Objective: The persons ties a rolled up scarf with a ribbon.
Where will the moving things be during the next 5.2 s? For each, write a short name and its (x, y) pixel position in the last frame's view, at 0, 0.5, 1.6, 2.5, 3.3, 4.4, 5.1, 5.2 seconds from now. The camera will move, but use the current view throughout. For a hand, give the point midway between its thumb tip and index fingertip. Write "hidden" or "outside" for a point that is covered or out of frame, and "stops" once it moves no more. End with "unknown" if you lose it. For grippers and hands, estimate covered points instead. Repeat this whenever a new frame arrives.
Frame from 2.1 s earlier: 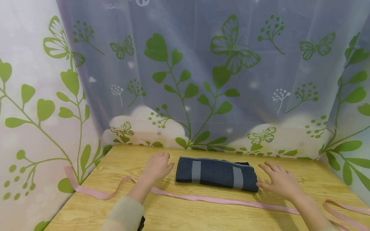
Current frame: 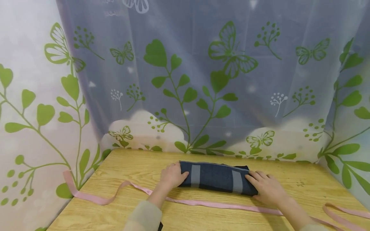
left hand: (184, 165) (185, 172) (187, 168) (186, 168) (191, 163) (191, 168) stops

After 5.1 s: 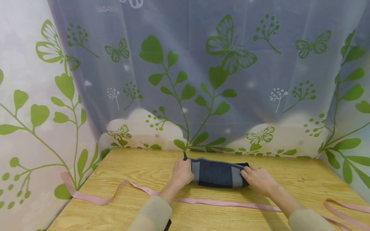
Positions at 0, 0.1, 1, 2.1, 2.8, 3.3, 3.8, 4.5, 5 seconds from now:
rolled navy scarf with gray stripes: (216, 174) (216, 174) (216, 170) (217, 175) (215, 180) (212, 185) (211, 187) stops
left hand: (190, 166) (190, 166) (190, 163) (190, 158) (189, 158) (189, 159) (192, 158) (196, 158) (199, 159)
right hand: (243, 178) (243, 178) (244, 178) (243, 184) (238, 192) (230, 202) (224, 218) (222, 221) (218, 222)

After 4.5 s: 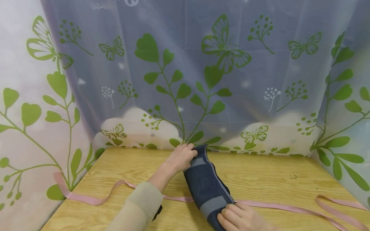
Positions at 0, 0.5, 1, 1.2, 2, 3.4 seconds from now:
rolled navy scarf with gray stripes: (206, 187) (206, 189) (207, 190) (207, 191) (206, 191) (206, 194)
left hand: (192, 157) (195, 158) (197, 159) (198, 160) (200, 160) (202, 164)
right hand: (217, 219) (214, 220) (212, 223) (210, 225) (206, 224) (201, 229)

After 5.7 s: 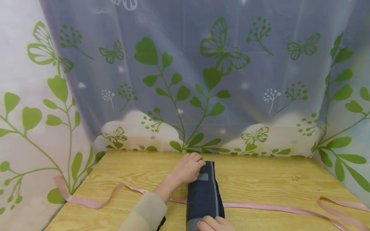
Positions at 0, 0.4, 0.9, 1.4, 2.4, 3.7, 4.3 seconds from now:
left hand: (202, 162) (193, 163) (186, 170) (181, 176) (176, 190) (172, 197) (170, 196)

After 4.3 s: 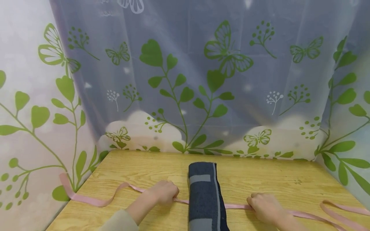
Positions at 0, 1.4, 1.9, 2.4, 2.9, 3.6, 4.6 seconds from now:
left hand: (172, 196) (162, 190) (154, 186) (147, 183) (146, 181) (144, 181) (154, 167)
right hand: (249, 203) (262, 201) (269, 199) (280, 197) (286, 197) (288, 190) (279, 173)

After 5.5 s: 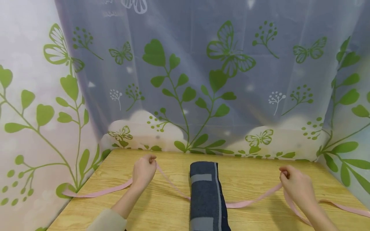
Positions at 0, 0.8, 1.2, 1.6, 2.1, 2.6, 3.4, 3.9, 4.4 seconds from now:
left hand: (157, 157) (163, 152) (162, 151) (162, 150) (166, 150) (170, 150) (178, 148) (184, 150) (186, 150)
right hand: (276, 169) (267, 162) (263, 160) (257, 159) (252, 157) (249, 157) (241, 155) (237, 156) (232, 157)

